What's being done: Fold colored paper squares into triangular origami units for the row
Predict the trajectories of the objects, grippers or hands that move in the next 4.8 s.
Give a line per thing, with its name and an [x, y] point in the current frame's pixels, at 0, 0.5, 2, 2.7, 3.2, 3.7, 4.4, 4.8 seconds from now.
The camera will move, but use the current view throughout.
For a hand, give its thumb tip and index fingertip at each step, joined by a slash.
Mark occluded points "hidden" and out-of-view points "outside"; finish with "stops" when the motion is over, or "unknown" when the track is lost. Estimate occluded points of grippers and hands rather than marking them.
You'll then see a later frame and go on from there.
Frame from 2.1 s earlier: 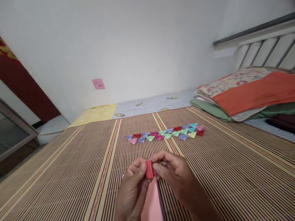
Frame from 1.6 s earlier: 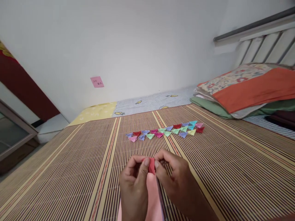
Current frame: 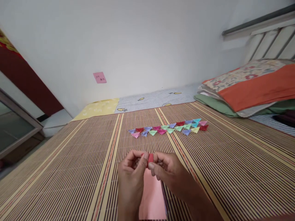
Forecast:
red folded origami paper: [151, 159] [151, 158] [146, 166] [152, 162] [153, 158] [152, 156] [156, 159] [159, 167]
left hand: [149, 153]/[148, 157] [151, 153]/[152, 159] [148, 153]/[147, 163] [150, 154]/[154, 163] [156, 159]/[156, 161] [153, 154]/[153, 157] [157, 157]/[157, 160] [163, 165]/[156, 168]
right hand: [149, 163]/[154, 173] [155, 153]/[156, 160] [150, 159]/[147, 167] [153, 157]/[156, 163] [155, 156]/[157, 161] [157, 151]/[157, 156] [158, 156]/[160, 165] [159, 156]/[163, 167]

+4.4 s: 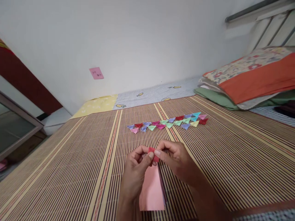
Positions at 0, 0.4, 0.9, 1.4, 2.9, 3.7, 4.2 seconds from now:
red folded origami paper: [153, 154] [156, 161] [152, 149] [146, 149] [147, 147] [150, 146] [155, 143]
left hand: [154, 151]/[155, 155] [160, 159]/[154, 162] [150, 147]/[149, 148] [148, 145]/[150, 150] [151, 146]/[153, 147] stops
right hand: [156, 151]/[157, 160] [156, 151]/[161, 161] [155, 149]/[155, 154] [151, 150]/[149, 156] [156, 147]/[154, 152] [155, 147]/[155, 152] [159, 146]/[161, 151]

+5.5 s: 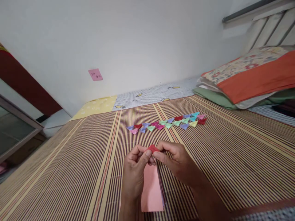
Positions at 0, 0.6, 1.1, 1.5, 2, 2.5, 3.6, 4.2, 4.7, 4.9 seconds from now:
red folded origami paper: [153, 150] [150, 150] [150, 154] [153, 157] [153, 158] [154, 158] [153, 151] stops
left hand: [150, 149]/[151, 156] [144, 147]/[149, 151] [152, 152]/[151, 155] [152, 153]/[154, 161] [152, 153]/[154, 162] [153, 152]/[156, 162] [153, 153]/[159, 153] [152, 152]/[157, 154] [152, 152]/[153, 156] [151, 152]/[152, 154]
right hand: [155, 152]/[156, 161] [156, 151]/[155, 160] [156, 151]/[154, 155] [156, 150]/[155, 156] [157, 150]/[156, 157] [157, 150]/[156, 158] [159, 148]/[158, 154] [160, 148]/[158, 155] [162, 147]/[160, 153] [162, 147]/[161, 152]

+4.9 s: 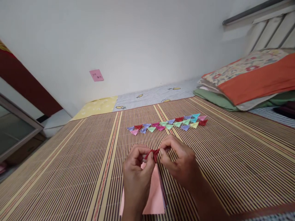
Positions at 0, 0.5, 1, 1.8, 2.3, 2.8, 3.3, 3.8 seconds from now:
red folded origami paper: [155, 154] [152, 152] [158, 151] [160, 151] [163, 164] [164, 162] [155, 155] [155, 158]
left hand: [151, 153]/[153, 156] [152, 152]/[154, 153] [156, 153]/[162, 154] [160, 154]/[165, 155] [163, 157]/[162, 155] [160, 154]/[160, 154] [153, 150]/[155, 152] [153, 156]/[156, 161]
right hand: [163, 148]/[162, 153] [160, 149]/[158, 152] [165, 148]/[162, 151] [166, 144]/[163, 148] [162, 152]/[161, 158] [161, 151]/[164, 154] [161, 154]/[160, 156] [161, 150]/[158, 157]

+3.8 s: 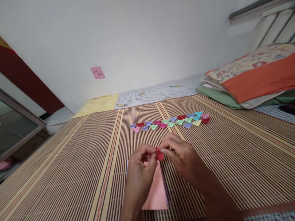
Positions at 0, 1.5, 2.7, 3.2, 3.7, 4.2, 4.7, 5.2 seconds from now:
red folded origami paper: [159, 155] [158, 145] [161, 150] [161, 149] [159, 146] [161, 147] [158, 149] [159, 151]
left hand: [157, 153]/[160, 158] [159, 150]/[165, 151] [157, 149]/[163, 152] [158, 148]/[163, 151] [158, 149]/[163, 151] [158, 148]/[164, 149] [153, 148]/[155, 149] [157, 149]/[162, 150]
right hand: [164, 147]/[162, 154] [166, 146]/[164, 148] [166, 148]/[163, 151] [168, 146]/[167, 150] [164, 145]/[161, 150] [165, 147]/[163, 151] [166, 148]/[163, 152] [164, 148]/[162, 153]

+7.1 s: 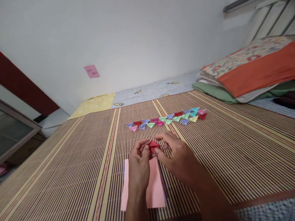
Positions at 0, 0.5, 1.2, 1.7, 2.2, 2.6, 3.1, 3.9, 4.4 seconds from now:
red folded origami paper: [153, 147] [156, 146] [157, 152] [159, 154] [160, 154] [159, 153] [153, 150] [174, 129] [176, 124]
left hand: [150, 143]/[150, 141] [151, 141]/[152, 140] [159, 148]/[157, 147] [158, 150]/[161, 151] [158, 149]/[160, 149] [162, 150]/[158, 146] [153, 148]/[149, 142] [144, 141]/[139, 134] [146, 142]/[145, 139]
right hand: [160, 148]/[154, 140] [160, 146]/[155, 143] [162, 149]/[159, 151] [162, 147]/[161, 153] [162, 146]/[161, 151] [161, 148]/[158, 150] [162, 146]/[164, 152] [180, 129]/[180, 134] [176, 122]/[175, 118]

